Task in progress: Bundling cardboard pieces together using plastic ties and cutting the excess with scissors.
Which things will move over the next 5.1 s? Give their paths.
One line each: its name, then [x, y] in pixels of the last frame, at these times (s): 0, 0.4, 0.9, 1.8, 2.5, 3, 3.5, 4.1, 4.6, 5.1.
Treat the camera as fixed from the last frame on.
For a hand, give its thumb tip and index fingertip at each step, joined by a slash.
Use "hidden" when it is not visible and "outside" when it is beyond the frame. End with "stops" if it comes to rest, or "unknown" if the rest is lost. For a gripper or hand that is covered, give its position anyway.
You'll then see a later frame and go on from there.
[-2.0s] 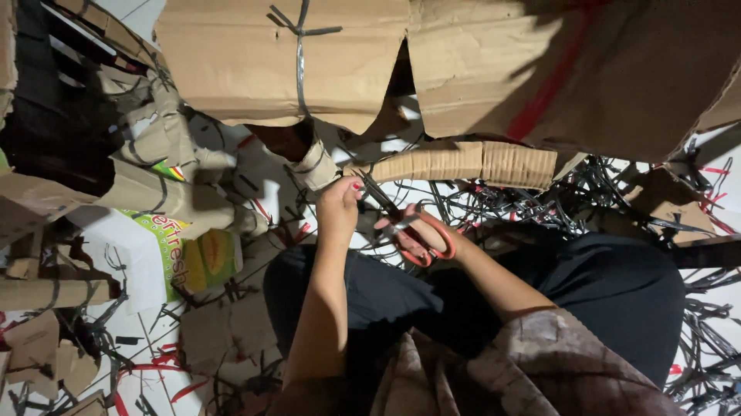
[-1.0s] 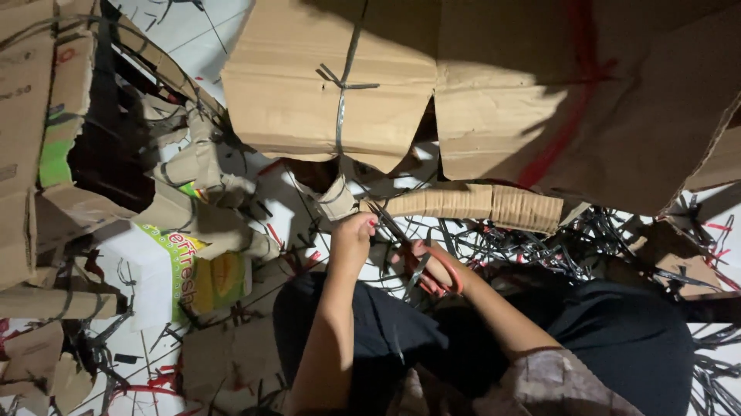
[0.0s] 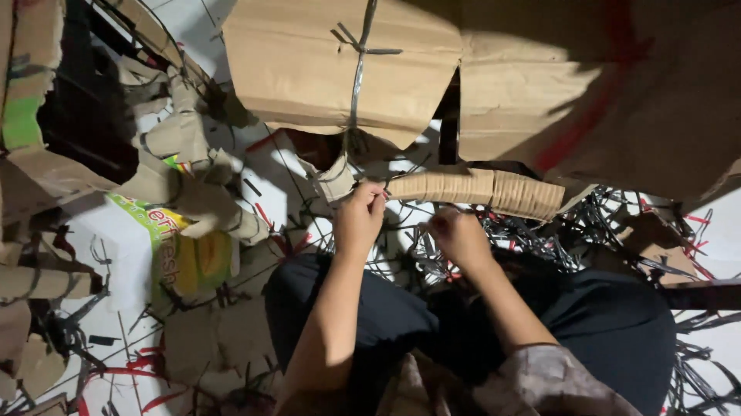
left hand: [382, 200]/[382, 193] [385, 200]/[383, 195] [384, 197]/[382, 193] [386, 205]/[385, 189] [388, 213]/[393, 194] [390, 213]/[394, 190] [391, 215]/[389, 188] [390, 214]/[386, 185] [391, 217]/[385, 181] [405, 221]/[408, 211]
right hand: [433, 232]/[435, 226] [392, 202]/[394, 194] [395, 202]/[391, 196] [430, 259]/[431, 254] [483, 223]/[495, 222] [521, 211]/[532, 184] [533, 201]/[541, 178] [529, 197]/[541, 171] [484, 177]/[484, 165] [461, 243]/[462, 232]

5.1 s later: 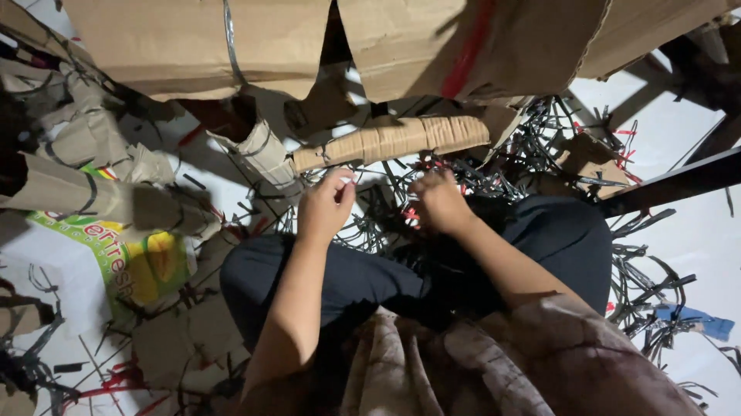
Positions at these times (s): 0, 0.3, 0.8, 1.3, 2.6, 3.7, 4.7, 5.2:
orange-handled scissors: [413, 213] [413, 213] [413, 213] [413, 213] [447, 199] [411, 189] [444, 261] [425, 241]
black plastic tie: hidden hidden [374, 217] [366, 201] [297, 191] [381, 207] [339, 197] [364, 200]
left hand: [353, 188]/[353, 177] [356, 193]/[360, 188] [387, 207]/[387, 207] [346, 173]/[352, 191] [266, 171]/[291, 166] [390, 214]/[385, 191] [345, 179]/[357, 163] [381, 205]/[382, 178]
right hand: [416, 200]/[415, 190] [412, 224]/[414, 219] [371, 242]/[378, 245] [413, 227]/[424, 215] [448, 229]/[468, 191] [407, 217]/[412, 191] [467, 226]/[409, 247] [434, 219]/[399, 243]

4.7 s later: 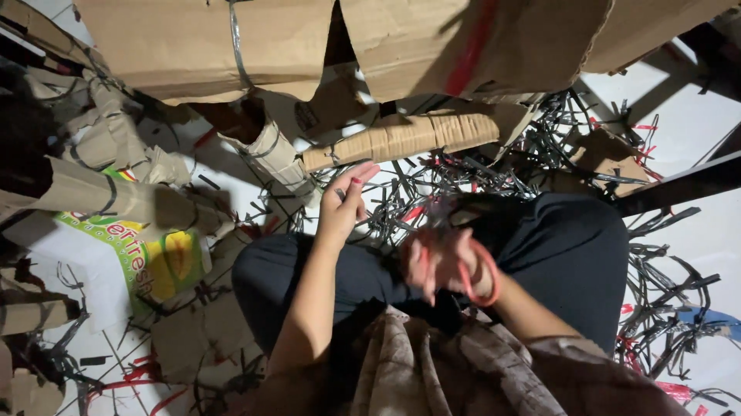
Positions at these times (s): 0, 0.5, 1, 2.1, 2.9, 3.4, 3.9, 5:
orange-handled scissors: [452, 257] [435, 239] [434, 225] [413, 203] stops
black plastic tie: [351, 196] [375, 200] [384, 200] [375, 205] [369, 200] [402, 205] [396, 216] [400, 215]
left hand: [356, 179]/[368, 164] [391, 204]/[392, 178] [379, 195]/[394, 187] [371, 190]/[367, 210] [374, 193]/[352, 200] [403, 217]/[396, 205] [396, 216]/[395, 211] [407, 214]/[410, 209]
right hand: [477, 225]/[420, 246] [446, 220]/[410, 244] [416, 216]/[418, 233] [409, 225]/[410, 240] [404, 232]/[406, 234] [403, 198]/[403, 193] [398, 229]/[396, 229] [414, 208]/[418, 209]

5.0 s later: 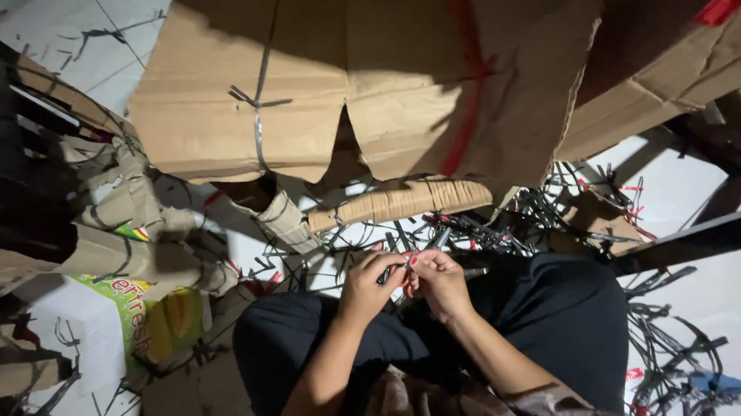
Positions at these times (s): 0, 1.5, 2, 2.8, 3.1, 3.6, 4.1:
black plastic tie: [396, 268] [392, 260] [398, 266] [392, 272] [388, 272] [384, 268] [373, 263]
left hand: [403, 268]/[405, 262] [384, 255]/[382, 256] [398, 265]/[402, 263] [397, 271]/[396, 264] [401, 276]/[408, 275] [380, 253]/[389, 256] [360, 240]/[363, 245]
right hand: [410, 260]/[414, 260] [401, 267]/[402, 262] [401, 267]/[401, 269] [400, 273]/[393, 274] [399, 282]/[395, 288] [390, 284]/[382, 288] [402, 280]/[392, 269]

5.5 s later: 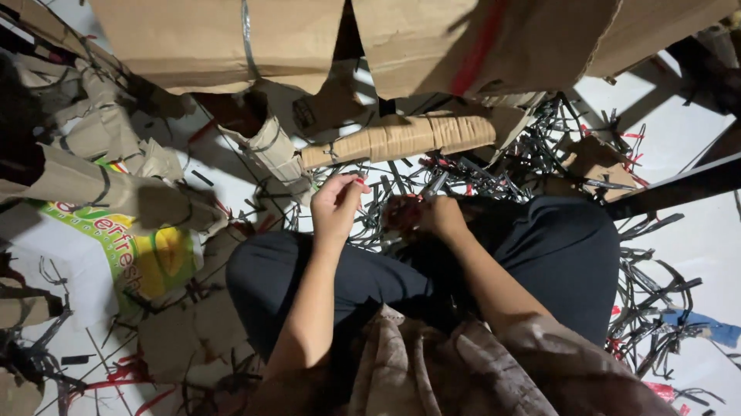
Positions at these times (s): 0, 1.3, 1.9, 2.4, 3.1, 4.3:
orange-handled scissors: [412, 207] [412, 256] [419, 244] [419, 196] [414, 211] [414, 211]
black plastic tie: [365, 191] [375, 196] [381, 199] [384, 198] [398, 198] [402, 211]
left hand: [362, 182]/[361, 179] [374, 203]/[363, 173] [378, 202]/[365, 172] [387, 200]/[382, 180] [368, 207]/[379, 192] [408, 218]/[404, 213]
right hand: [419, 215]/[425, 212] [407, 265]/[412, 276] [414, 236]/[429, 291] [411, 217]/[416, 216] [479, 167]/[479, 163] [405, 206]/[406, 198]

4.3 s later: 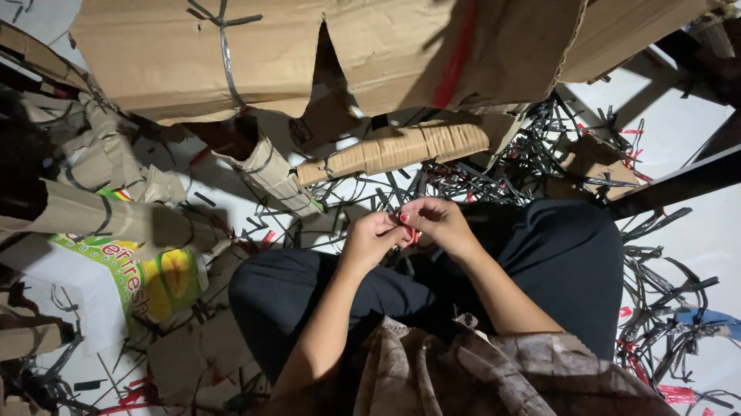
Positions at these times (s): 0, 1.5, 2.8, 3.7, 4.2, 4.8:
black plastic tie: [402, 224] [401, 232] [392, 240] [410, 273] [417, 240] [413, 220]
left hand: [408, 231]/[404, 226] [398, 223]/[398, 216] [354, 255]/[352, 259] [387, 248]/[381, 242] [409, 240]/[417, 222] [416, 223]/[412, 238]
right hand: [404, 219]/[405, 211] [403, 225]/[405, 217] [493, 194]/[480, 230] [496, 283]/[490, 297] [430, 248]/[428, 248] [413, 199]/[407, 207]

